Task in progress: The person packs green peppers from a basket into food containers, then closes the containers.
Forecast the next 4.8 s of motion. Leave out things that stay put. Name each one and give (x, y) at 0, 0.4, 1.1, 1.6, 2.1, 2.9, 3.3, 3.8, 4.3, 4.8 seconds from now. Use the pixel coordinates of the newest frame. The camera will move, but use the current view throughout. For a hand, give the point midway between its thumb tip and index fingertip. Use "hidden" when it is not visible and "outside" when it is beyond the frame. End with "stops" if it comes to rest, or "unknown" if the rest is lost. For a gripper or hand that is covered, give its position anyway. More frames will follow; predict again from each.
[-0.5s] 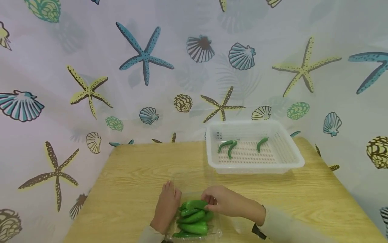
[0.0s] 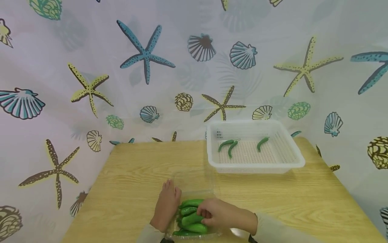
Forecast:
right hand: (201, 214) (202, 215) (201, 215) (199, 215) (202, 200) (225, 151) (227, 147) (230, 148) (231, 149) (233, 154)

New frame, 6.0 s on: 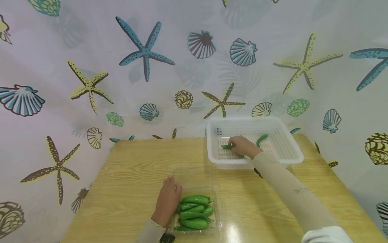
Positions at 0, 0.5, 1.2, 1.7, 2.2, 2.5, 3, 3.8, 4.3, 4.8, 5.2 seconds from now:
pair of thin green peppers: (229, 148) (228, 145) (217, 147) (207, 156) (197, 178) (194, 189) (193, 196) (194, 208) (192, 213) (191, 214) (189, 214)
right hand: (230, 146) (226, 139) (217, 143) (209, 156) (200, 175) (197, 185) (196, 192) (196, 204) (196, 208) stops

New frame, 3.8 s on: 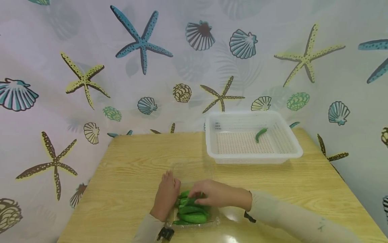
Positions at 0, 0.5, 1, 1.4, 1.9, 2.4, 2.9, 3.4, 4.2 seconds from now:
pair of thin green peppers: (192, 202) (190, 207) (189, 207) (187, 208) (192, 206) stops
right hand: (193, 198) (193, 202) (193, 203) (191, 203) (197, 183) (212, 158) (236, 140) (250, 135) (251, 138)

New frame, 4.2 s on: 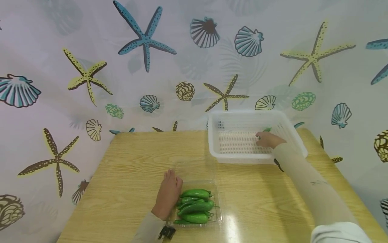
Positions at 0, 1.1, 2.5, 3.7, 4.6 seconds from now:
curved green pepper: (266, 131) hidden (251, 140) (236, 131) (203, 176)

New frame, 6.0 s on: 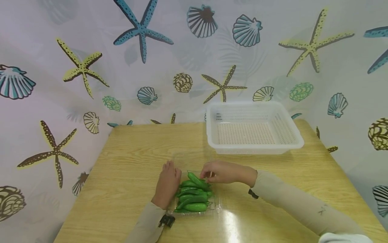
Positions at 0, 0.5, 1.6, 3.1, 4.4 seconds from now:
clear plastic clamshell container: (195, 186) (195, 186) (195, 186) (189, 181) (189, 187)
right hand: (204, 177) (199, 178) (214, 166) (208, 165) (208, 166)

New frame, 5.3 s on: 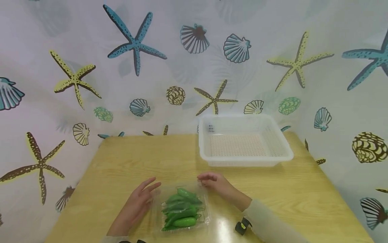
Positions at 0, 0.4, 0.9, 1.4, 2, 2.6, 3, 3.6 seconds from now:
clear plastic clamshell container: (181, 210) (178, 207) (175, 206) (178, 204) stops
left hand: (157, 180) (156, 183) (155, 184) (154, 197) (153, 198) (155, 201) stops
right hand: (201, 177) (203, 182) (202, 195) (203, 192) (203, 195) stops

